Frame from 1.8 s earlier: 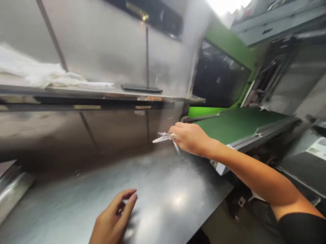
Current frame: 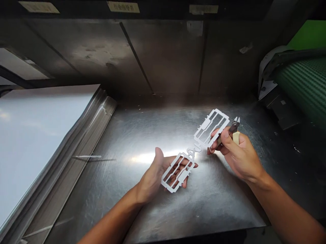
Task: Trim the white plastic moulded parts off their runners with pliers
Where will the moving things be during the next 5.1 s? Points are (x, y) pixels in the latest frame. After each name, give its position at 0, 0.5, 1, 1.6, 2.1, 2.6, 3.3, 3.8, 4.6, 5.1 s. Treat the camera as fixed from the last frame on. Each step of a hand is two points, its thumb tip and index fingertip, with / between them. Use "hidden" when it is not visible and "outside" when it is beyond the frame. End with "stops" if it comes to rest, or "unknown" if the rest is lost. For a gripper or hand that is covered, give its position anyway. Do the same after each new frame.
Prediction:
white plastic moulded frames: (195, 150) (196, 151) (195, 152) (194, 149) (194, 149) (195, 150) (198, 153) (144, 134) (162, 170) (162, 171)
cutting pliers with cream handles: (235, 129) (236, 130) (235, 129) (229, 129) (230, 128) (229, 129) (229, 129) (209, 152) (229, 143) (230, 143)
left hand: (160, 146)/(194, 170) (159, 147)/(195, 171) (158, 147)/(197, 173) (151, 144)/(199, 168) (150, 144)/(198, 170) (193, 181)/(195, 172) (190, 200)/(199, 177) (184, 164)/(167, 137) (190, 182)/(181, 152) (190, 180)/(181, 154)
right hand: (222, 130)/(212, 136) (224, 130)/(215, 138) (221, 128)/(213, 136) (215, 130)/(213, 136) (214, 130)/(212, 134) (213, 130)/(213, 136) (213, 130)/(213, 136) (191, 156)/(193, 151) (209, 145)/(206, 155) (208, 146)/(205, 153)

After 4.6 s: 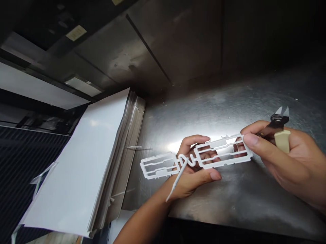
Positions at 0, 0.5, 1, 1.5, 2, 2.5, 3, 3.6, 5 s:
white plastic moulded frames: (187, 161) (187, 162) (185, 154) (184, 146) (197, 130) (219, 124) (220, 116) (228, 125) (213, 146)
cutting pliers with cream handles: (279, 127) (281, 127) (275, 128) (271, 125) (282, 111) outside (234, 140) (231, 138) (218, 154)
left hand: (221, 175)/(205, 142) (220, 173)/(206, 144) (214, 174)/(204, 137) (207, 158)/(199, 129) (180, 132)/(183, 130) (186, 132)/(196, 131) (194, 140)/(189, 128) (200, 146)/(196, 133) (198, 139)/(195, 127)
right hand: (243, 131)/(240, 145) (241, 133)/(238, 142) (239, 132)/(237, 145) (238, 129)/(236, 139) (245, 113)/(246, 121) (284, 98)/(282, 98) (232, 144)/(241, 159) (231, 142)/(239, 156) (214, 165)/(226, 160)

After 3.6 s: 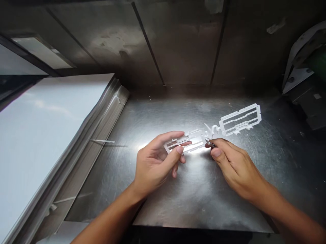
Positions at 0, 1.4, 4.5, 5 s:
white plastic moulded frames: (212, 131) (196, 149) hidden hidden
cutting pliers with cream handles: (211, 144) (198, 158) hidden (259, 184)
left hand: (184, 148)/(183, 134) (183, 140)/(181, 129) unknown
right hand: (211, 147)/(215, 161) (193, 167)/(204, 164) unknown

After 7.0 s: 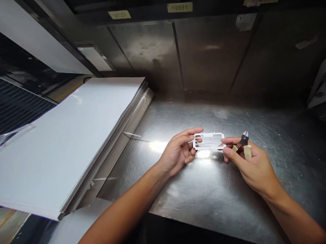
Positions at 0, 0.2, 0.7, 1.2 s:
right hand: (223, 146)/(221, 140) (222, 147)/(223, 132) (222, 148)/(222, 136) (222, 150)/(222, 139)

